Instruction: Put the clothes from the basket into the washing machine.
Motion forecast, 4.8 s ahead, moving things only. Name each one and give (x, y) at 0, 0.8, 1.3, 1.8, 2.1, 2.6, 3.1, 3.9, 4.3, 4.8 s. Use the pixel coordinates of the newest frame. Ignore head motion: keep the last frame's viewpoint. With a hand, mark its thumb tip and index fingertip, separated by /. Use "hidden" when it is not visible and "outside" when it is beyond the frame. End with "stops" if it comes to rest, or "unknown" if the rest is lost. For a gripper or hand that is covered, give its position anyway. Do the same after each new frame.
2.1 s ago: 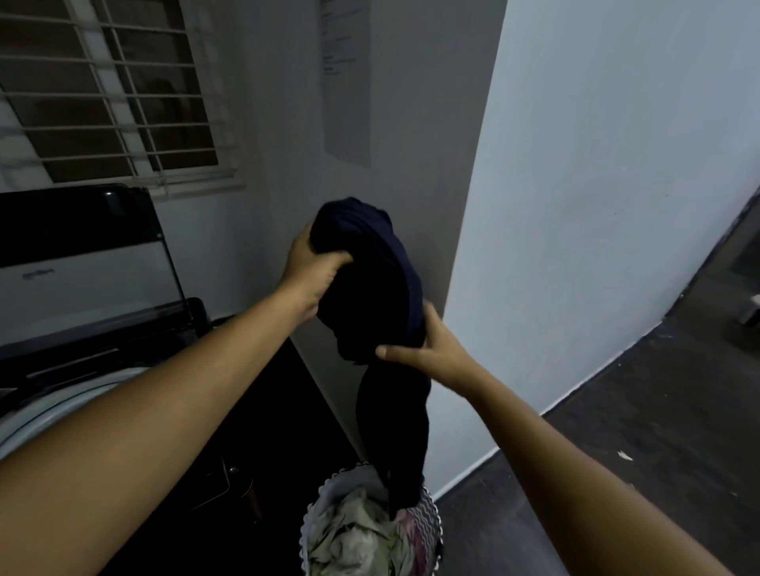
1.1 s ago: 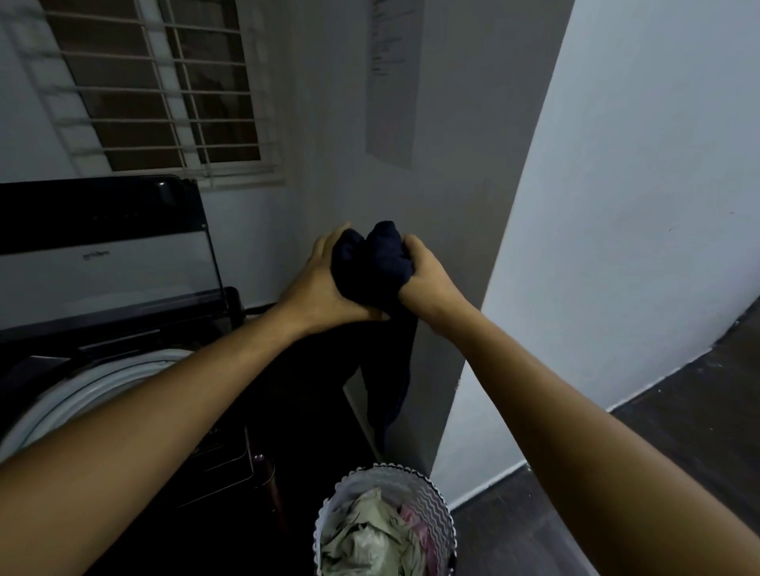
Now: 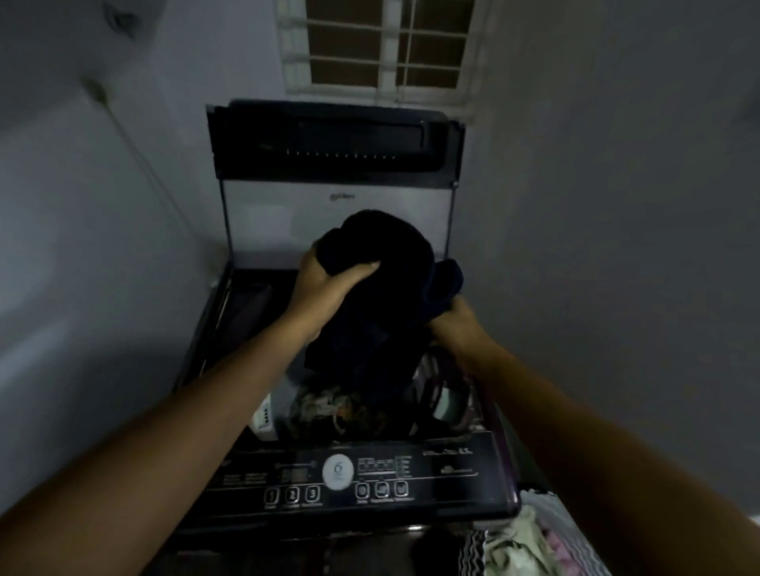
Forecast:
dark navy garment: (378, 297) (358, 377) (364, 384) (364, 384) hidden hidden hidden hidden hidden hidden
pale green leaf-print sheet: (519, 549) (519, 549) (519, 549) (519, 549) (519, 549) (519, 549) (519, 549) (548, 574) outside outside
left hand: (381, 261)/(358, 236) (306, 358)/(300, 364) (324, 355)/(321, 333) (463, 318)/(472, 303) (588, 391)/(597, 375) (641, 537)/(641, 520) (526, 552)/(535, 549) (556, 560)/(564, 556) outside/(587, 516) outside/(742, 538)
right hand: (416, 304)/(413, 301) (392, 363)/(391, 358) (379, 364)/(373, 352) (496, 333)/(501, 322) (638, 426)/(641, 412) outside outside/(566, 567) outside/(547, 566) outside outside

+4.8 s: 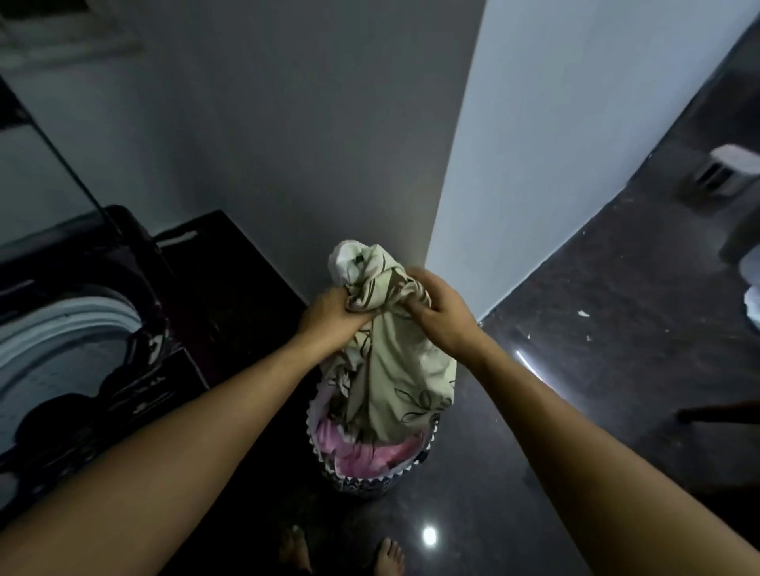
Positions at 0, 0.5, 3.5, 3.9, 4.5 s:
pale green leaf-print sheet: (386, 350) (402, 300) (406, 225) (390, 213) (357, 148)
left hand: (389, 307)/(372, 305) (365, 252)/(359, 238) (341, 285)/(328, 307) unknown
right hand: (400, 298)/(395, 276) (446, 273)/(438, 248) (468, 108)/(469, 102) (357, 52)/(370, 74) (410, 202)/(408, 175)

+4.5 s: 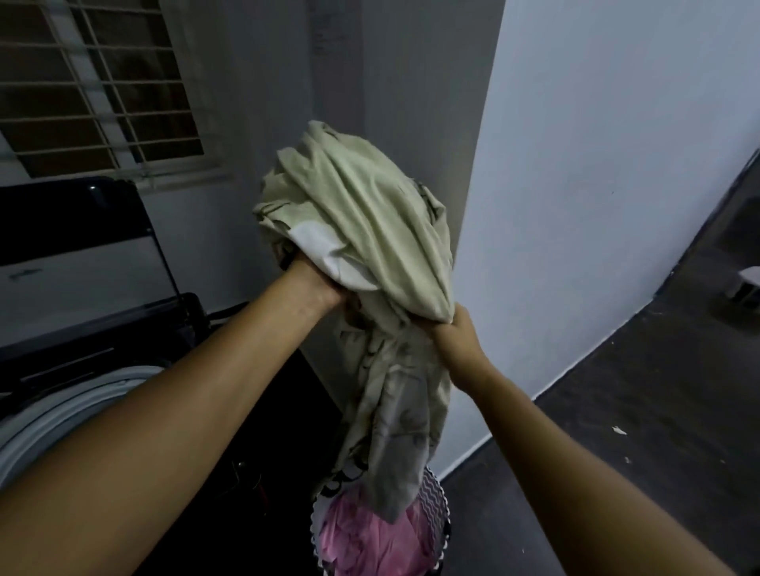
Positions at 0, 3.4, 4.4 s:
pale green leaf-print sheet: (374, 273) (51, 420) hidden
left hand: (329, 244)/(346, 245) (52, 441)/(58, 417) unknown
right hand: (414, 311)/(414, 291) (126, 406)/(162, 376) unknown

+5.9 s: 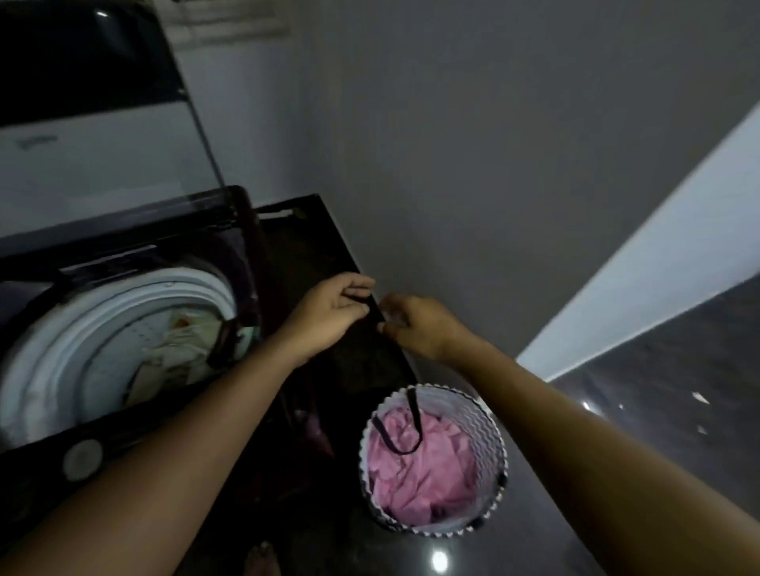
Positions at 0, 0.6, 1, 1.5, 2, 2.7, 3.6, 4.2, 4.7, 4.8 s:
pink eyelet curtain: (420, 466) (420, 466) (420, 466) (414, 452) (420, 464) (419, 459) (487, 429) (606, 325) (410, 125) (253, 109)
left hand: (362, 312)/(372, 288) (413, 445)/(419, 434) (412, 459)/(409, 452) (416, 383)/(415, 365) (436, 418)/(440, 413) (414, 440)/(418, 453) (458, 357)/(462, 377) (607, 329)/(505, 236) (378, 23)/outside (144, 1)/outside
right hand: (381, 328)/(382, 310) (447, 454)/(450, 442) (430, 464)/(439, 438) (426, 464)/(436, 433) (420, 451)/(435, 425) (426, 468)/(418, 460) (545, 411)/(523, 399) (712, 260)/(701, 220) (479, 226)/(508, 118) (328, 200)/(349, 99)

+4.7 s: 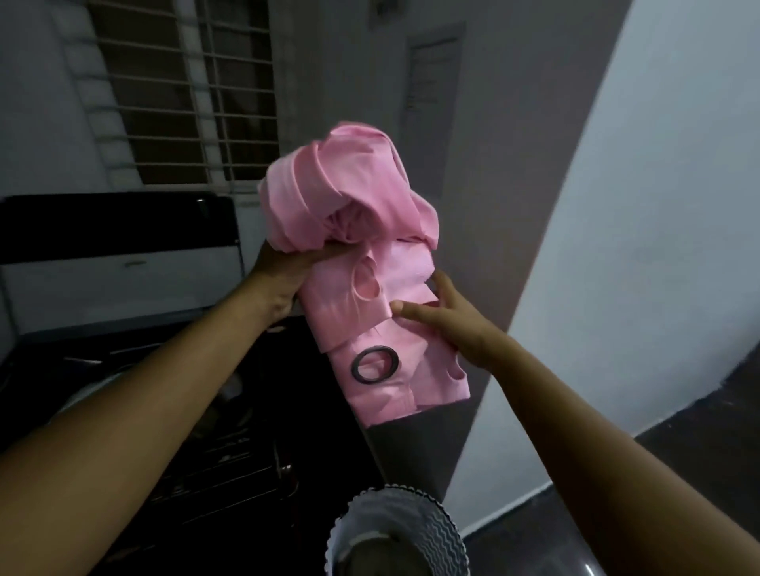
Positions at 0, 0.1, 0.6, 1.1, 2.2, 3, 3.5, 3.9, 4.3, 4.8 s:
pink eyelet curtain: (368, 273) (311, 264) (108, 351) (143, 419) (169, 431) stops
khaki cloth: (382, 558) (382, 558) (382, 558) (382, 558) (382, 558) (382, 558) (382, 558) (382, 558) (377, 563) (400, 538)
left hand: (355, 251)/(336, 231) (297, 244)/(286, 221) (67, 337)/(64, 309) (138, 448)/(148, 421) (194, 376)/(208, 374) (400, 455)/(405, 452) (382, 531)/(383, 529) outside/(363, 573) outside/(351, 558) (359, 542)/(365, 522)
right hand: (393, 311)/(415, 272) (334, 298)/(346, 261) (137, 341)/(139, 328) (158, 371)/(161, 372) (228, 373)/(231, 370) (441, 483)/(438, 479) (415, 554)/(417, 550) outside/(404, 543) outside (401, 552)/(405, 556)

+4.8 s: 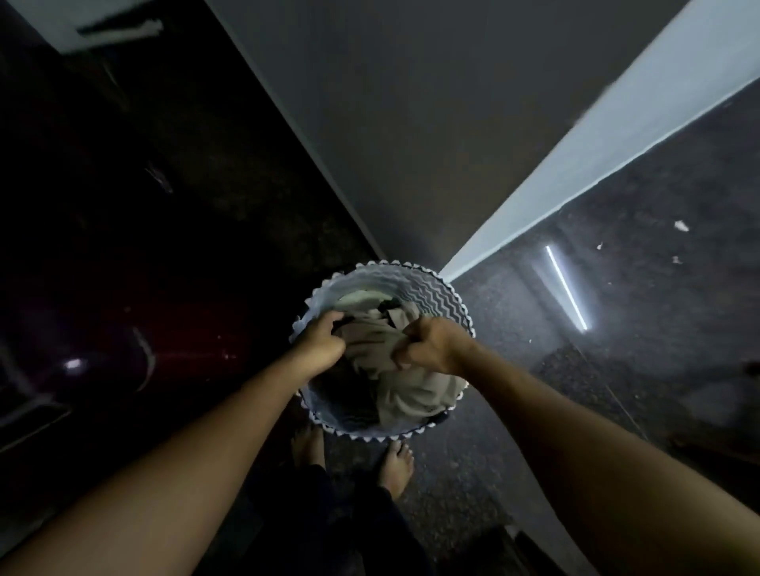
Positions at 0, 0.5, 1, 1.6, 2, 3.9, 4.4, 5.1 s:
khaki cloth: (394, 366) (509, 433) hidden hidden hidden hidden outside outside
left hand: (336, 345)/(341, 315) (357, 397)/(341, 235) outside unknown
right hand: (397, 358)/(403, 356) (595, 328)/(593, 287) unknown

